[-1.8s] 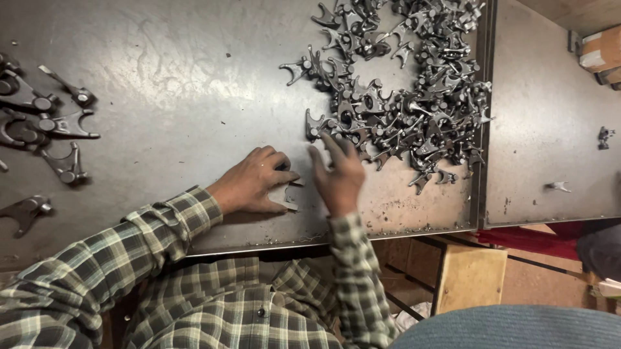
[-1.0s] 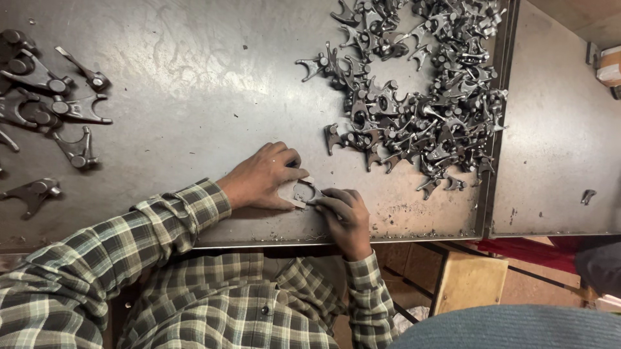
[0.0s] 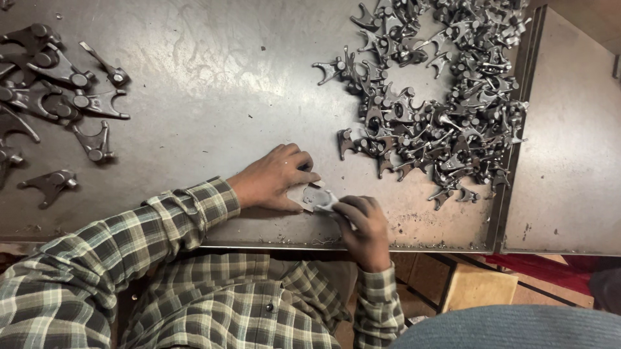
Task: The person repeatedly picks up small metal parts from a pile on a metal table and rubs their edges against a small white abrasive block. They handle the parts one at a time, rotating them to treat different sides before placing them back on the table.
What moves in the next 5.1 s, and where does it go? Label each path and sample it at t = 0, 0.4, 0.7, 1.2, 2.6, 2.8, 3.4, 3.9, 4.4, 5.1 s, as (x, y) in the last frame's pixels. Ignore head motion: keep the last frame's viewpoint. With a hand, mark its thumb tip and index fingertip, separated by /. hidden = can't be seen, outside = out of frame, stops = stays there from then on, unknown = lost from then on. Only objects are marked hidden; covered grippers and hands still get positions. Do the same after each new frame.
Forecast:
small metal shift fork: (322, 201) (337, 198) (322, 195) (320, 193) (609, 208) stops
small metal shift fork: (346, 142) (346, 142) (346, 142) (346, 142) (351, 156) (335, 185) (349, 200) (321, 192) hidden hidden
small metal shift fork: hidden hidden hidden hidden hidden (366, 149) (366, 149) (366, 149) (362, 153) (336, 198)
right hand: (336, 214)/(340, 204) (338, 206)/(348, 190) (329, 207)/(337, 191) (330, 204)/(338, 189) (340, 158)/(353, 146) (333, 185)/(339, 173) (347, 208)/(361, 195) (326, 201)/(334, 187) (352, 155)/(367, 145) (341, 207)/(347, 192)

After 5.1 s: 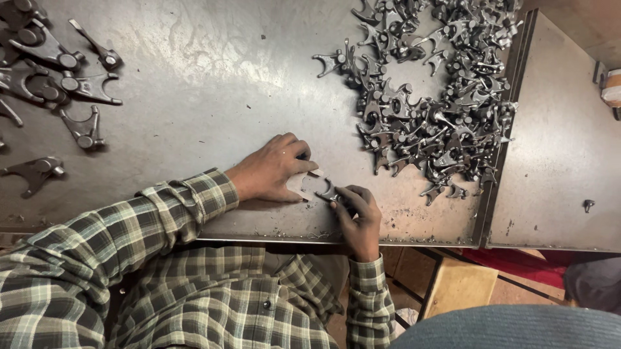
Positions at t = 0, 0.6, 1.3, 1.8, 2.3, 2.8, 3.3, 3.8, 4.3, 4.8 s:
small metal shift fork: (330, 193) (368, 200) hidden hidden hidden hidden hidden hidden hidden hidden
small metal shift fork: (381, 161) (381, 161) (360, 184) (338, 190) (339, 201) hidden hidden hidden hidden hidden
small metal shift fork: hidden hidden hidden hidden hidden (373, 137) (379, 142) (357, 175) (323, 192) (408, 223)
right hand: (334, 202)/(341, 187) (368, 204)/(370, 185) (371, 189)/(377, 173) (343, 199)/(350, 184) (344, 220)/(349, 197) (458, 182)/(469, 178) (369, 155)/(375, 139) (363, 191)/(373, 179) (326, 201)/(335, 188) (389, 219)/(395, 209)

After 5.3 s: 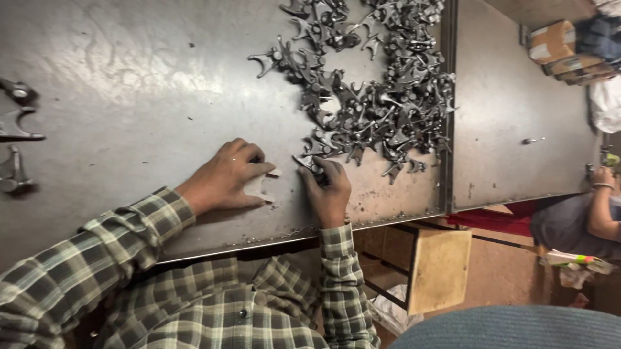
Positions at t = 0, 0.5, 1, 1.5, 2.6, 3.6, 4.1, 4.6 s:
small metal shift fork: (310, 165) (277, 186) (304, 200) (520, 140) stops
small metal shift fork: (323, 143) (323, 143) (323, 143) (323, 143) (281, 186) (426, 184) (532, 142) (532, 142)
small metal shift fork: hidden hidden hidden hidden (328, 144) (328, 144) (339, 166) (286, 188)
right hand: (305, 170)/(317, 159) (290, 197)/(298, 181) (375, 174)/(392, 159) (323, 166)/(338, 147) (289, 195)/(295, 180) (394, 189)/(399, 179) (326, 171)/(336, 156) (288, 196)/(292, 179)

